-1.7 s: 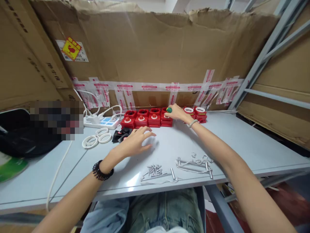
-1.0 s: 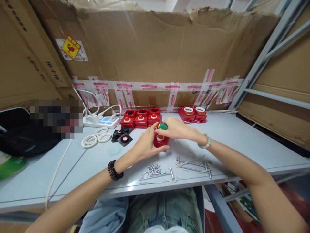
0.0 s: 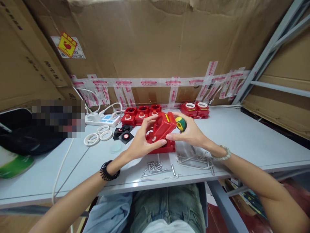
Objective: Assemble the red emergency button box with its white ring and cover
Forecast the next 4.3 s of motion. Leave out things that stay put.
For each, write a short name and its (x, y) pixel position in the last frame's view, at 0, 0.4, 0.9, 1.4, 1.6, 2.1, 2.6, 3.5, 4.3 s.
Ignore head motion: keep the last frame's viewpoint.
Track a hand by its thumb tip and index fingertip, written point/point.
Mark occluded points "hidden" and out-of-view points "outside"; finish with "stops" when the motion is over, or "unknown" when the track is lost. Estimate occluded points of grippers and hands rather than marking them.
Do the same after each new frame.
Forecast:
green and yellow screwdriver: (181, 124) (194, 117) (192, 116) (191, 118) (191, 118) (192, 126) stops
red button box cover: (161, 127) (176, 117) (175, 115) (175, 119) (174, 120) (175, 126) stops
white plastic ring: (106, 135) (106, 135) (106, 135) (103, 133) (107, 125) (165, 123) stops
left hand: (165, 141)/(158, 117) (135, 123)/(134, 118) (112, 136)/(108, 132) (111, 134)/(107, 131) (118, 127)/(114, 119) (167, 130)/(167, 112) (167, 132)/(167, 113) (167, 139)/(169, 113) (164, 137)/(169, 114)
right hand: (165, 139)/(166, 115) (178, 122)/(180, 106) (176, 123)/(180, 105) (176, 127)/(178, 107) (175, 129)/(177, 107) (173, 141)/(175, 110) (173, 144)/(176, 111) stops

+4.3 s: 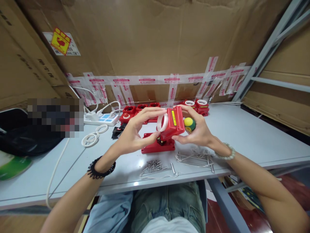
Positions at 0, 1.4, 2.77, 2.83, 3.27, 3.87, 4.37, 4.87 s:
green and yellow screwdriver: (189, 124) (189, 124) (189, 126) (188, 126) (190, 127) (194, 129) (198, 131) (193, 119)
red button box cover: (172, 124) (172, 121) (171, 122) (171, 123) (172, 128) (187, 138) (175, 128) (166, 123)
white plastic ring: (162, 122) (163, 122) (162, 121) (161, 122) (163, 127) (172, 135) (170, 118) (166, 117)
left hand: (163, 136)/(168, 112) (162, 132)/(168, 114) (163, 132)/(162, 110) (163, 132)/(162, 113) (165, 136)/(165, 113) (169, 143)/(181, 134) (163, 134)/(168, 110) (159, 138)/(161, 109)

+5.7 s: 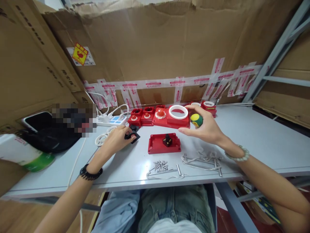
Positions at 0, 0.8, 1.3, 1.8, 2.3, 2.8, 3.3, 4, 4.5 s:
green and yellow screwdriver: (197, 120) (203, 116) (201, 116) (201, 116) (200, 117) stops
red button box cover: (172, 117) (177, 111) (176, 112) (176, 112) (175, 113) stops
white plastic ring: (178, 112) (185, 105) (183, 106) (183, 106) (183, 107) stops
black square button plate: (133, 136) (158, 133) (168, 137) stops
left hand: (135, 135)/(131, 135) (157, 132)/(153, 132) (161, 136)/(169, 135) (169, 136)/(169, 136) (167, 137)/(172, 136) (168, 136)/(171, 132) stops
right hand: (178, 131)/(183, 109) (182, 125)/(189, 104) (182, 124)/(188, 104) (182, 125)/(187, 104) (181, 125)/(187, 106) stops

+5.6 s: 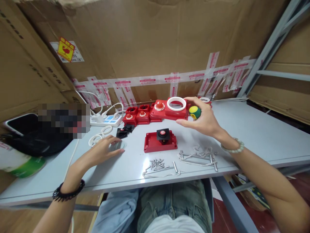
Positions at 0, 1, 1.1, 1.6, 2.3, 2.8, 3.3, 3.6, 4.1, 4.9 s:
green and yellow screwdriver: (195, 113) (196, 112) (196, 112) (196, 112) (181, 126) (175, 132) (175, 132) stops
red button box cover: (170, 110) (171, 109) (171, 109) (171, 109) (159, 128) (159, 134) (159, 136) stops
white plastic ring: (176, 104) (178, 103) (178, 102) (177, 103) (163, 122) (163, 129) (163, 132) stops
clear round disc: (116, 147) (163, 132) (163, 132) (163, 132) hidden hidden hidden hidden hidden hidden
left hand: (125, 149)/(122, 142) (167, 137)/(167, 130) (167, 137)/(167, 130) (168, 137)/(168, 129) (163, 136)/(161, 116) (163, 142)/(163, 123) (164, 146)/(164, 126) stops
right hand: (176, 122)/(181, 101) (177, 121)/(183, 100) (177, 121)/(183, 100) (176, 121)/(182, 101) (168, 139)/(165, 115) (164, 141)/(163, 135) (167, 141)/(163, 135) (168, 141)/(163, 135) stops

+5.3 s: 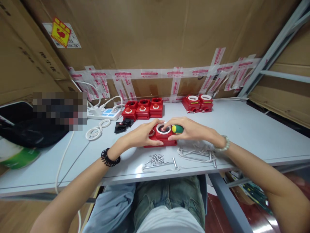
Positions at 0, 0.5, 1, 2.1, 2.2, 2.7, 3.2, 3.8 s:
green and yellow screwdriver: (177, 129) (177, 128) (207, 106) (176, 131) (178, 129) (196, 113) (196, 104) (193, 105)
small silver screw: hidden hidden hidden (158, 155) (159, 154) (170, 138) (172, 123) (171, 123)
right hand: (169, 141)/(163, 130) (169, 140)/(165, 128) (192, 97)/(194, 105) (169, 121)/(175, 130) (172, 118)/(178, 128) (197, 95)/(196, 108) (197, 89)/(196, 100) (194, 91)/(193, 102)

